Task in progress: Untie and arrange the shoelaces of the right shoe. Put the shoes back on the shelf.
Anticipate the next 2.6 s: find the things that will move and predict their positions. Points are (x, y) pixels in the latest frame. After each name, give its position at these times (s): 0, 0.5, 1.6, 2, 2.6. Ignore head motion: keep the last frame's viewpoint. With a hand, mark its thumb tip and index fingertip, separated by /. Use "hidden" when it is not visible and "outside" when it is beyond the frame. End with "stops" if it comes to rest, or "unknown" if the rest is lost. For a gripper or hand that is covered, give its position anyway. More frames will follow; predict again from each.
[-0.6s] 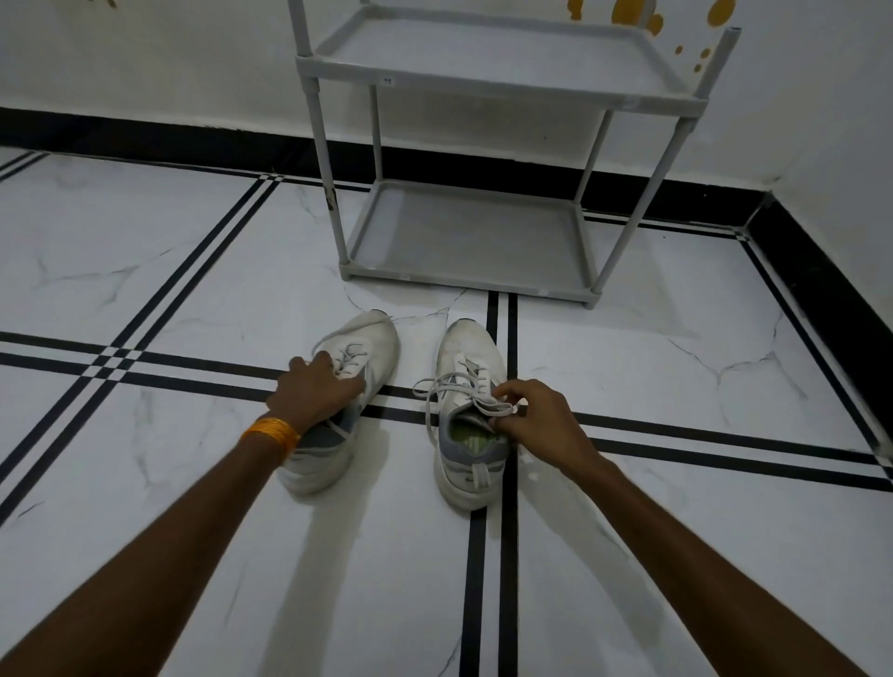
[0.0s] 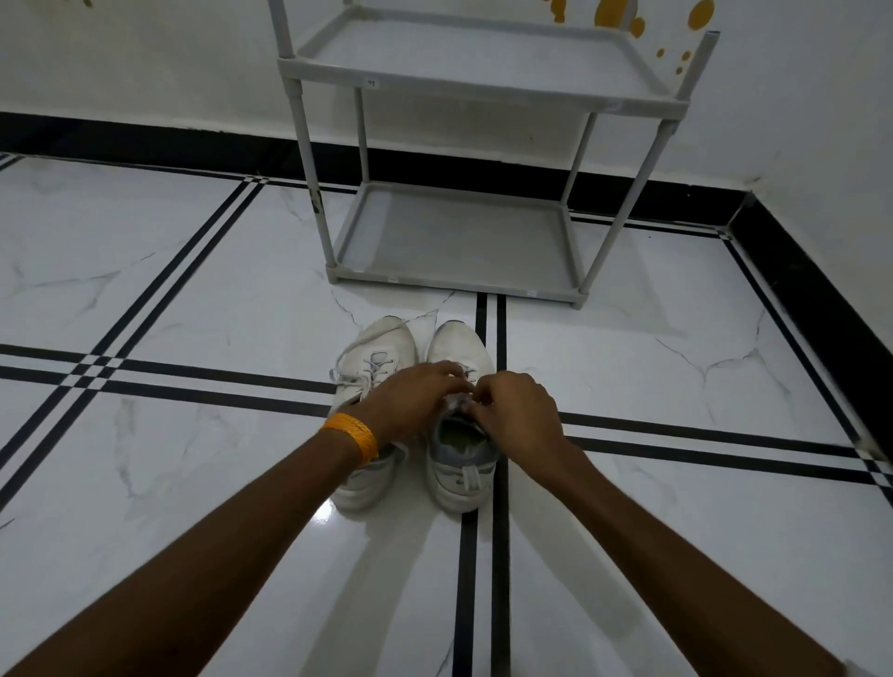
white left-foot sneaker: (371, 408) (371, 408) (382, 397) (388, 253) outside
white right-foot sneaker: (460, 416) (460, 416) (454, 400) (494, 254) outside
white shoelace of right-foot sneaker: (463, 391) (469, 389) (506, 373) stops
left hand: (447, 410)/(471, 385) (446, 398)/(457, 389) (368, 399)/(356, 379) (372, 269)/(356, 229) outside
right hand: (464, 395)/(476, 395) (486, 419)/(495, 410) (477, 412)/(474, 396) (537, 283)/(533, 257) outside

